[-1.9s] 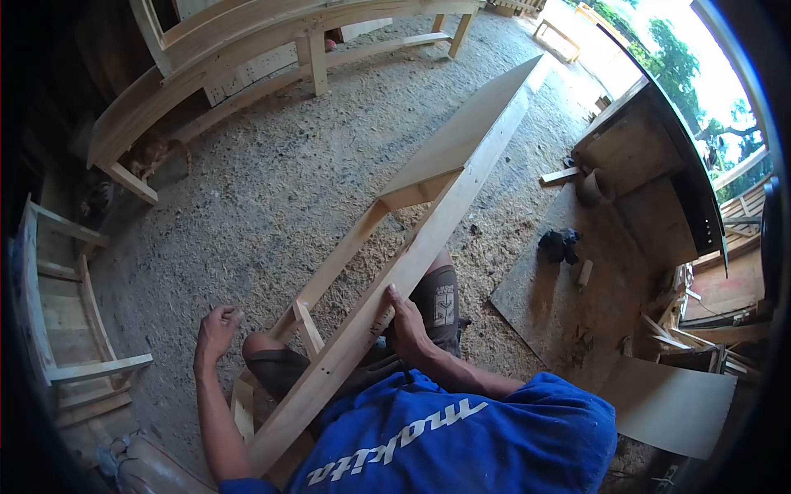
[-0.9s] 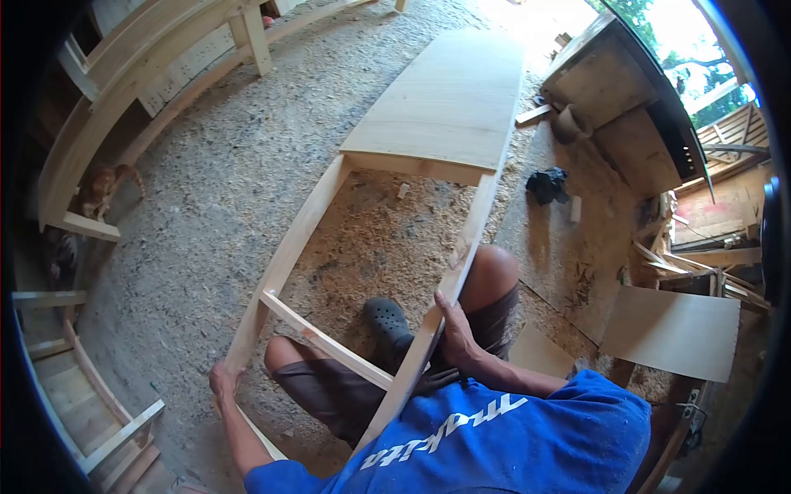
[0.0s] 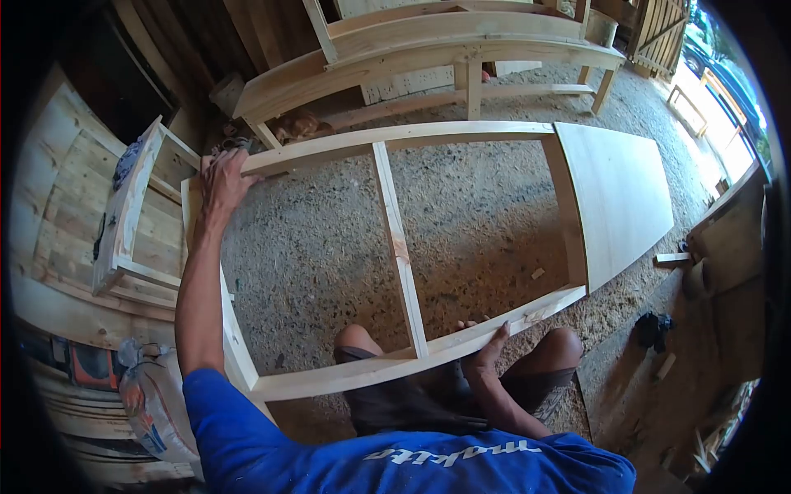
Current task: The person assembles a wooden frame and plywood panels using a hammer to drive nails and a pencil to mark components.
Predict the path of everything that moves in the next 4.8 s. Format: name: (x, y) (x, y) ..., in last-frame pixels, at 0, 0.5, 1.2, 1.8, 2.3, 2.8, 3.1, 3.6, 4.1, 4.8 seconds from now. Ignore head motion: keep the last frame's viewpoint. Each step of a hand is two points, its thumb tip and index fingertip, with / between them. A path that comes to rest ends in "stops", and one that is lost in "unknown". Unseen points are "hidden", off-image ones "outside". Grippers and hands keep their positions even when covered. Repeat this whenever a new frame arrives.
wooden frame with attached plywood panel: (569, 204) (562, 214) (627, 223) (713, 297) (659, 257) (652, 273) (660, 299) (665, 308) stops
left hand: (257, 176)/(244, 162) (237, 155)/(226, 143) (193, 139)/(194, 98) (471, 115)/(484, 86) (486, 143)/(506, 92) (615, 301)/(606, 249) (622, 323)/(615, 285) (626, 327)/(619, 296) stops
right hand: (512, 325)/(485, 319) (490, 305)/(468, 299) (487, 273)/(467, 262) (540, 293)/(543, 291) (619, 385)/(618, 378) (596, 454)/(595, 455) (613, 456)/(614, 457) (615, 451)/(615, 452) (615, 454)/(615, 456) (633, 442)/(632, 444)

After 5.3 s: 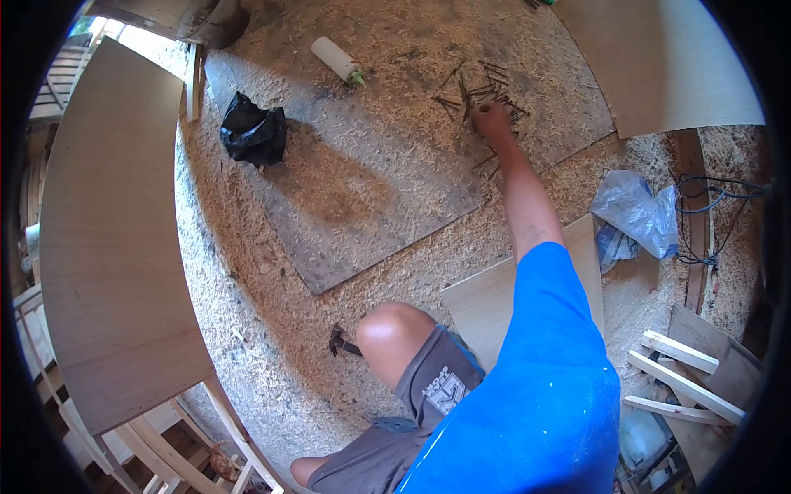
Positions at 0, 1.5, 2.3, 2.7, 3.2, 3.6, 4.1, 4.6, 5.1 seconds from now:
wooden frame with attached plywood panel: (154, 404) hidden outside outside hidden hidden hidden hidden hidden
claw hammer: (350, 347) (350, 347) (350, 347) (368, 340) (235, 462) hidden hidden hidden hidden

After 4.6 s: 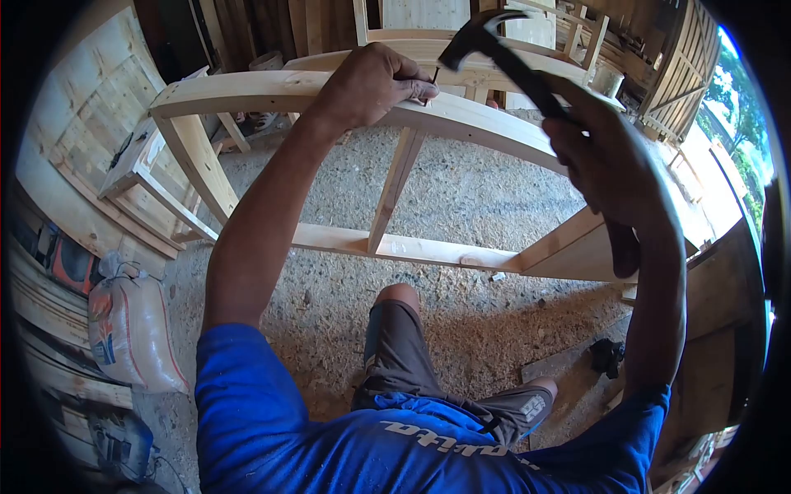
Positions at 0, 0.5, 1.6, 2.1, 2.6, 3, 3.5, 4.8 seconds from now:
wooden frame with attached plywood panel: (576, 238) (582, 236) (583, 243) (586, 240) (582, 234) (581, 237) (582, 239) (581, 267)
claw hammer: (538, 93) hidden (549, 88) (666, 88) (700, 99) (687, 99) (612, 113) (524, 381)
left hand: (431, 93)/(431, 83) (404, 142)/(379, 95) (408, 142)/(386, 93) (408, 141)/(385, 94) (410, 141)/(387, 94) (409, 141)/(387, 93) (410, 142)/(390, 93) (392, 113)/(395, 80)

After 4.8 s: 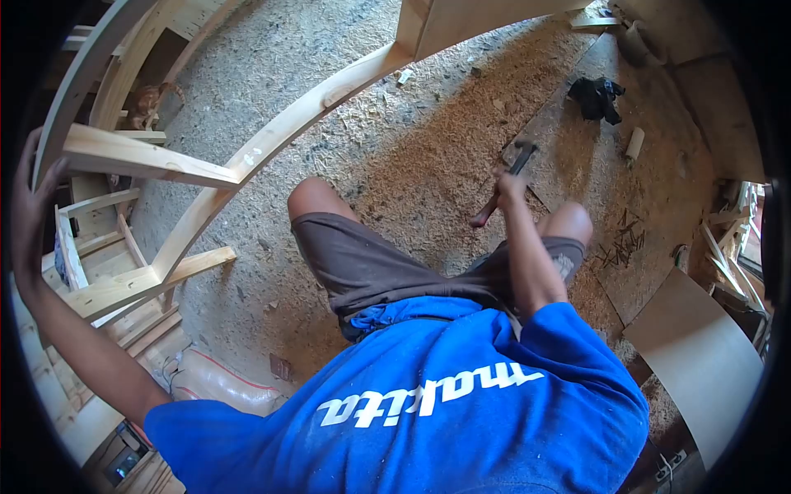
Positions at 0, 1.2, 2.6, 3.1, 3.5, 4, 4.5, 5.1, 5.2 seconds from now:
wooden frame with attached plywood panel: (423, 6) outside outside outside outside outside outside outside outside
claw hammer: (508, 182) (451, 48) hidden hidden hidden hidden hidden hidden hidden
right hand: (493, 166)/(495, 166) (408, 54)/(415, 47) unknown

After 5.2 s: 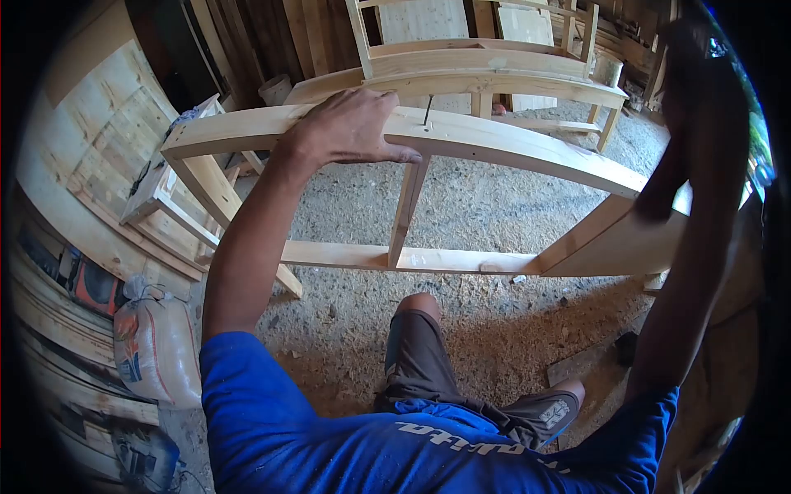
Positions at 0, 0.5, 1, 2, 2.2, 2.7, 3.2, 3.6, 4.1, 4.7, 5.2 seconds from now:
wooden frame with attached plywood panel: (590, 236) (594, 237) (593, 238) (593, 239) (589, 239) (590, 241) (586, 236) (580, 227) (581, 197) (544, 202) (511, 241)
claw hammer: (684, 105) (696, 90) (645, 105) (611, 96) (547, 123) (529, 90) (500, 128) (657, 282) (563, 454) hidden hidden
left hand: (415, 167)/(377, 120) (413, 168)/(378, 123) (413, 169)/(380, 121) (413, 163)/(379, 115) (415, 169)/(380, 120) (414, 166)/(381, 119) (391, 165)/(402, 97) (422, 226)/(391, 180) (413, 164)/(410, 159) (397, 183)/(395, 189) (390, 244)/(383, 243)

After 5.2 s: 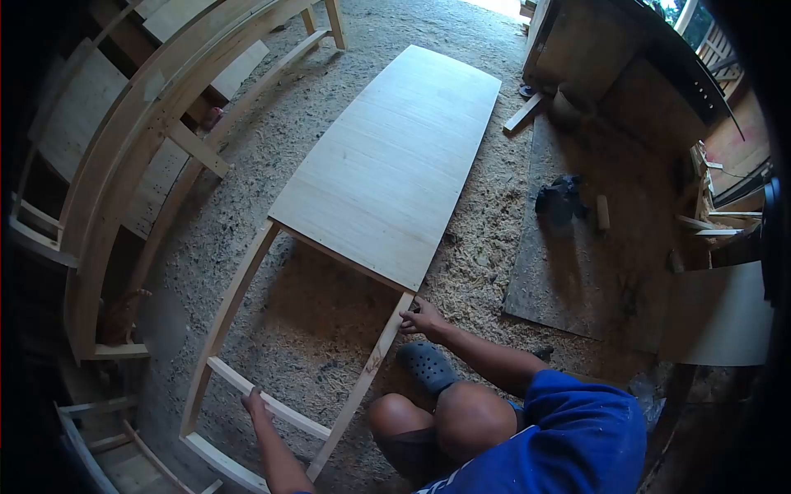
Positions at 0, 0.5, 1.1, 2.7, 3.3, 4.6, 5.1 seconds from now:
loose plywood sheet: (714, 316) (714, 316) (714, 316) (714, 316) (714, 316) (688, 267) (429, 420)
left hand: (258, 387)/(254, 388) (295, 408)/(285, 408) outside outside unknown
right hand: (401, 311)/(405, 298) (400, 318)/(410, 307) (586, 468)/(578, 466) unknown

